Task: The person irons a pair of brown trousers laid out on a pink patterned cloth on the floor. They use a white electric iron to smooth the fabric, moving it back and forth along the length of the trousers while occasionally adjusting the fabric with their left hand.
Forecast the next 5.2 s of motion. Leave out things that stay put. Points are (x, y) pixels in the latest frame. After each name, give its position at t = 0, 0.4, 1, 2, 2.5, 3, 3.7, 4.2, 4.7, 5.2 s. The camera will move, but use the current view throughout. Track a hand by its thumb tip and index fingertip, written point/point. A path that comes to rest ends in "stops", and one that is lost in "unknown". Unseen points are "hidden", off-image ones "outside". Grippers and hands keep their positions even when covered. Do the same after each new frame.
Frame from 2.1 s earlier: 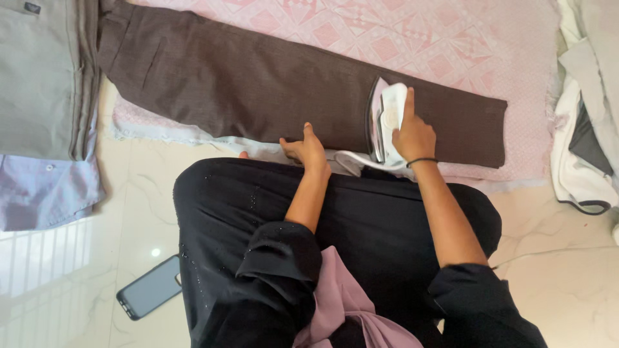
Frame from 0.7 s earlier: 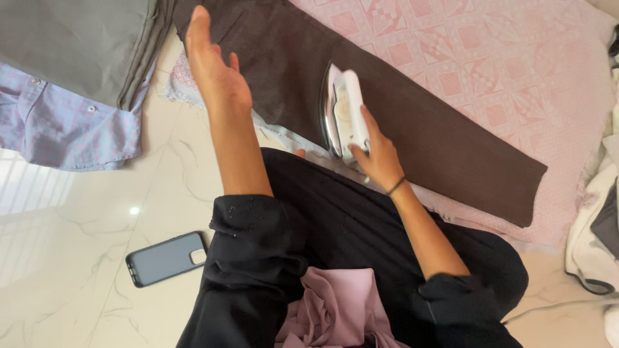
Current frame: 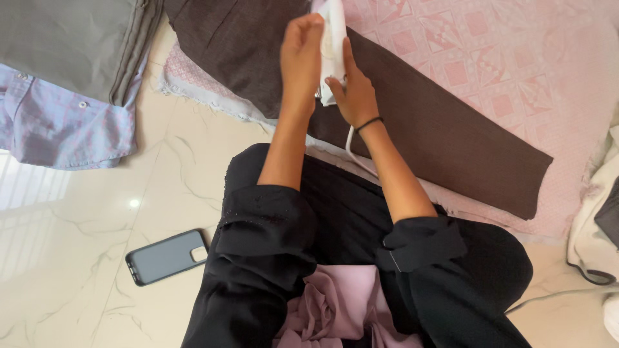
white electric iron: (331, 48) (373, 137) (410, 143) (448, 158) (481, 160) (532, 161) (536, 172) (507, 166) (431, 149) (361, 137)
left hand: (316, 22)/(322, 16) (363, 109)/(363, 103) (366, 160)/(376, 125) (375, 178)/(397, 140) (374, 173)/(395, 145) (378, 163)/(403, 148) (390, 162)/(408, 156) (393, 162)/(425, 173) (357, 146)/(365, 114) (265, 47)/(239, 21)
right hand: (327, 78)/(350, 37) (375, 164)/(397, 135) (399, 173)/(433, 149) (435, 179)/(475, 163) (461, 173)/(508, 167) (521, 168)/(571, 166) (522, 184)/(571, 178) (492, 175)/(542, 169) (447, 178)/(462, 144) (382, 167)/(387, 125)

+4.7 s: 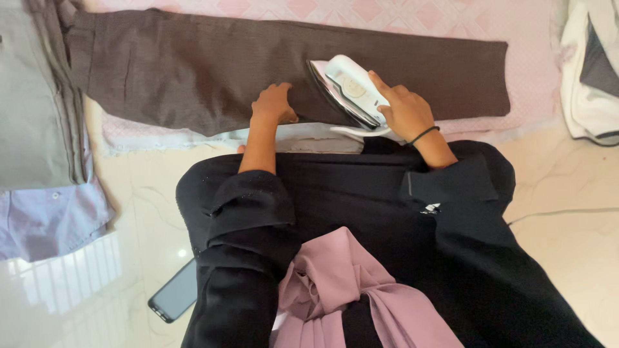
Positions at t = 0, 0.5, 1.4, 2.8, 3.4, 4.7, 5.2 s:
white electric iron: (350, 91) (273, 111) (238, 100) (314, 96) (355, 38) (437, 80) (467, 108)
left hand: (293, 121)/(287, 88) (129, 74)/(100, 63) (90, 75)/(90, 65) (300, 112)/(288, 87) (313, 120)/(303, 94) (307, 128)/(295, 98) (306, 128)/(295, 100)
right hand: (380, 110)/(373, 73) (307, 129)/(287, 89) (269, 112)/(263, 79) (328, 122)/(342, 93) (357, 62)/(381, 36) (417, 105)/(461, 73) (453, 135)/(495, 99)

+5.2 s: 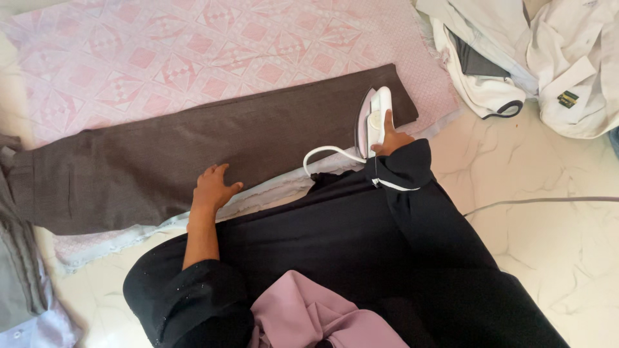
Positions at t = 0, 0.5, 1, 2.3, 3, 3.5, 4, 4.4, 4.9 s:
white electric iron: (375, 122) (379, 92) (324, 90) (177, 150) (112, 177) (136, 221) (101, 179) (175, 193) (220, 177)
left hand: (241, 185)/(225, 164) (238, 175)/(220, 155) (231, 167)/(211, 148) (32, 211)/(30, 205) (2, 225)/(16, 211) (16, 223)/(26, 207) (96, 172)/(100, 163) (136, 166)/(131, 160) (213, 179)/(195, 164)
right hand: (375, 148)/(394, 108) (373, 114)/(400, 77) (324, 111)/(344, 71) (224, 161)/(207, 116) (186, 173)/(147, 137) (214, 231)/(181, 194) (178, 182)/(139, 142) (235, 199)/(207, 160) (262, 192)/(250, 148)

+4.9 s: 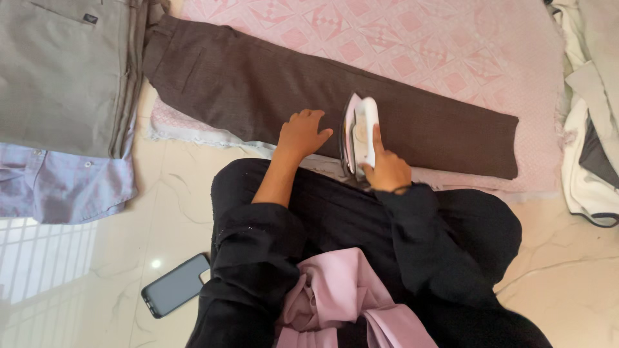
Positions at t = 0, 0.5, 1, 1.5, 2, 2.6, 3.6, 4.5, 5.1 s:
white electric iron: (361, 134) (401, 93) (408, 149) (429, 145) (485, 114) (501, 134) (516, 124) stops
left hand: (329, 133)/(320, 112) (324, 147)/(313, 131) (336, 151)/(328, 131) (344, 153)/(334, 132) (345, 156)/(336, 136) (348, 159)/(337, 138) (512, 276)/(492, 271) outside (457, 309)/(443, 303)
right hand: (364, 167)/(380, 124) (388, 116)/(419, 75) (395, 175)/(428, 141) (410, 166)/(450, 142) (446, 129)/(493, 107) (487, 153)/(529, 130) (363, 100)/(368, 80) (535, 50)/(510, 46) (609, 78)/(598, 73)

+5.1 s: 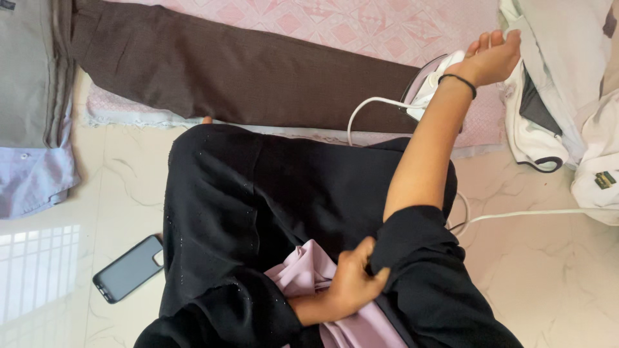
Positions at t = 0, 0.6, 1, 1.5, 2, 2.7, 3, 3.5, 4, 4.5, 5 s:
white electric iron: (432, 84) (417, 100) (341, 113) (406, 127) (353, 119) (363, 100) (336, 145) (346, 102) (370, 119) (386, 114) (378, 100)
left hand: (390, 265)/(377, 261) (404, 304)/(404, 284) (336, 142)/(332, 124) (282, 111)/(276, 101) (281, 90)/(274, 79) (268, 82)/(259, 74) (266, 79)/(253, 72) (263, 81)/(249, 73) (277, 88)/(264, 81) (279, 91)/(269, 81) (274, 85)/(263, 76)
right hand: (519, 34)/(512, 31) (409, 105)/(445, 93) (353, 141)/(360, 103) (434, 136)/(434, 124) (368, 134)/(370, 117) (368, 114)/(378, 102) (368, 151)/(352, 144) (368, 116)/(383, 112) (378, 147)/(398, 145) (382, 134)/(402, 136) (403, 107)/(419, 105)

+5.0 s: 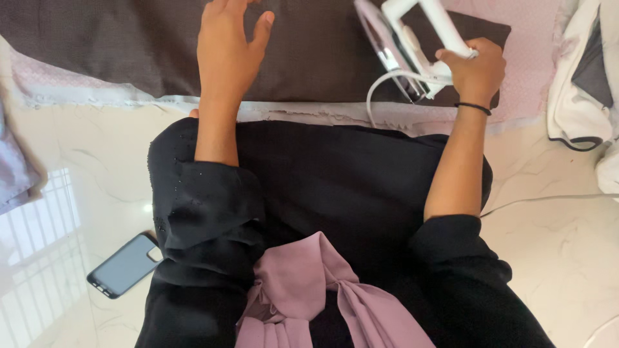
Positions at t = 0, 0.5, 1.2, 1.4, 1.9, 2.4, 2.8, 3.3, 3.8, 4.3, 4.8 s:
white electric iron: (413, 44) (433, 90) (446, 86) (468, 53) (473, 78) (411, 70) (400, 37) (360, 37) (318, 77) (309, 85) (312, 35)
left hand: (269, 17)/(254, 2) (279, 24)/(269, 5) (283, 39)/(277, 17) (283, 36)/(276, 12) (248, 17)/outside unknown
right hand: (438, 51)/(459, 48) (435, 125)/(458, 114) (462, 117)/(481, 93) (472, 81)/(494, 71) (464, 98)/(490, 74) (407, 97)/(440, 60) (402, 55)/(420, 26) (370, 56)/(388, 17) (352, 101)/(356, 65) (349, 93)/(347, 68) (337, 60)/(342, 31)

